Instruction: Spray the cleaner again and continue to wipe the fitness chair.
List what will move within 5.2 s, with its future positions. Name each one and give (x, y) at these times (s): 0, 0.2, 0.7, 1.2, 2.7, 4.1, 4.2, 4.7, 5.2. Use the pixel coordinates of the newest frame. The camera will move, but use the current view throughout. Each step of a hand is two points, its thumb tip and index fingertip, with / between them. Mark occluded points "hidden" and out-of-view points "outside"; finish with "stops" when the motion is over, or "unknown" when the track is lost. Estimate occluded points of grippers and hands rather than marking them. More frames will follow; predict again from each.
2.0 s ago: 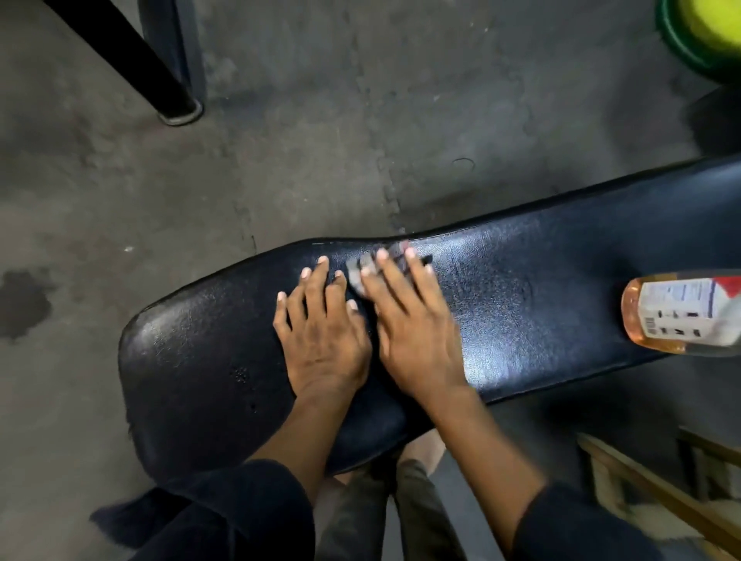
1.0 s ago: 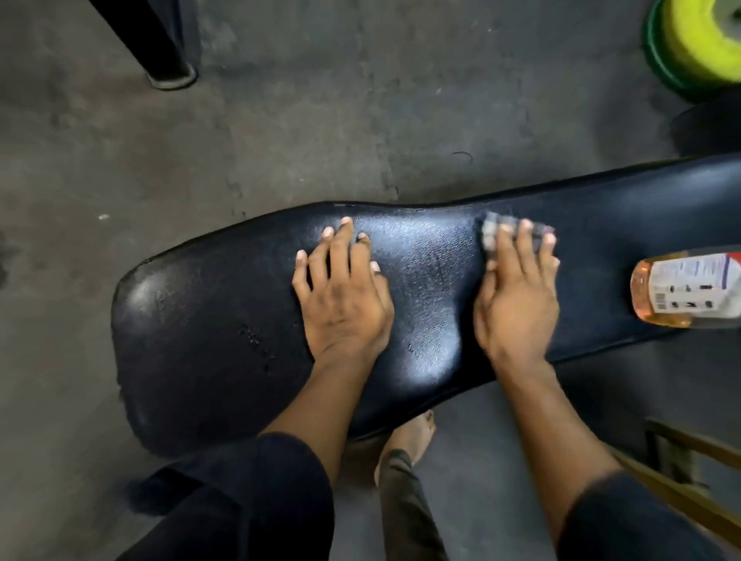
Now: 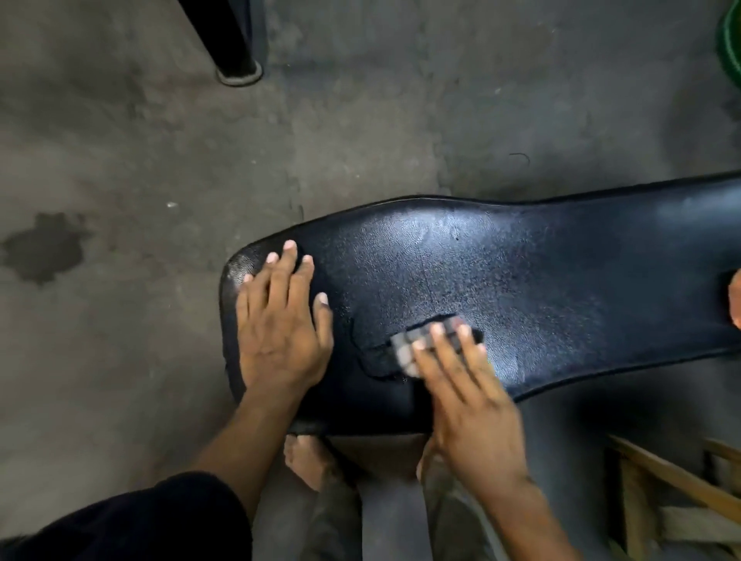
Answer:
checkered rag: (433, 345) (480, 234) (433, 256) (406, 239) (251, 249) (355, 387) (396, 356) (375, 407) (324, 402)
left hand: (318, 292)/(299, 256) (316, 293)/(298, 257) (316, 293)/(299, 258) (316, 292)/(299, 257) (235, 344)/(221, 308) (249, 351)/(234, 303) (250, 350)/(240, 300) (251, 359)/(242, 303) (244, 356)/(243, 306)
right hand: (445, 389)/(424, 336) (471, 267)/(475, 224) (439, 296)/(427, 247) (427, 275)/(395, 234) (267, 286)/(243, 251) (376, 439)/(345, 385) (405, 408)/(386, 351) (399, 467)/(364, 410) (282, 459)/(306, 393)

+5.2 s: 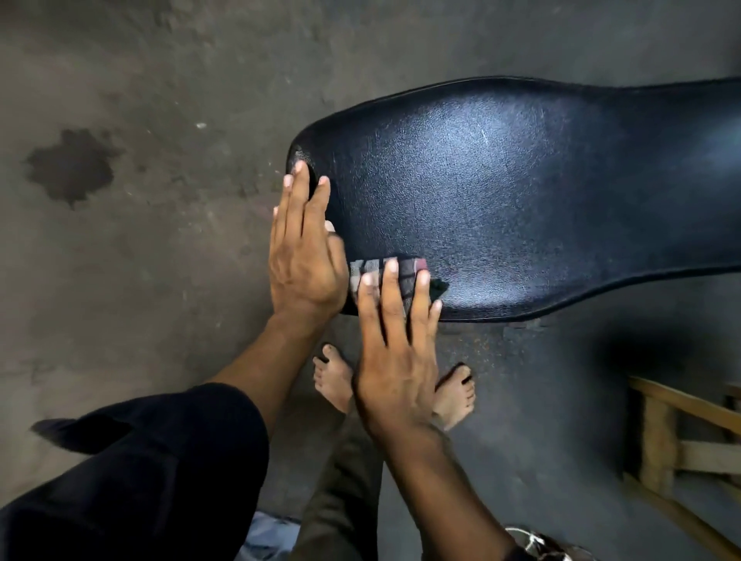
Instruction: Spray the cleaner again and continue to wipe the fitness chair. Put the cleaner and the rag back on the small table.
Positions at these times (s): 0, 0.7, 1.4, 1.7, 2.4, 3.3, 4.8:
checkered rag: (394, 285) (405, 278) (426, 283) (608, 245) (671, 222) outside outside
left hand: (319, 227)/(317, 178) (321, 226)/(319, 178) (329, 235)/(328, 184) (464, 270)/(485, 222) (597, 211)/(616, 174) outside outside
right hand: (349, 340)/(378, 273) (424, 335)/(394, 276) (453, 333)/(415, 280) (588, 306)/(603, 240) (638, 284)/(663, 216) outside outside

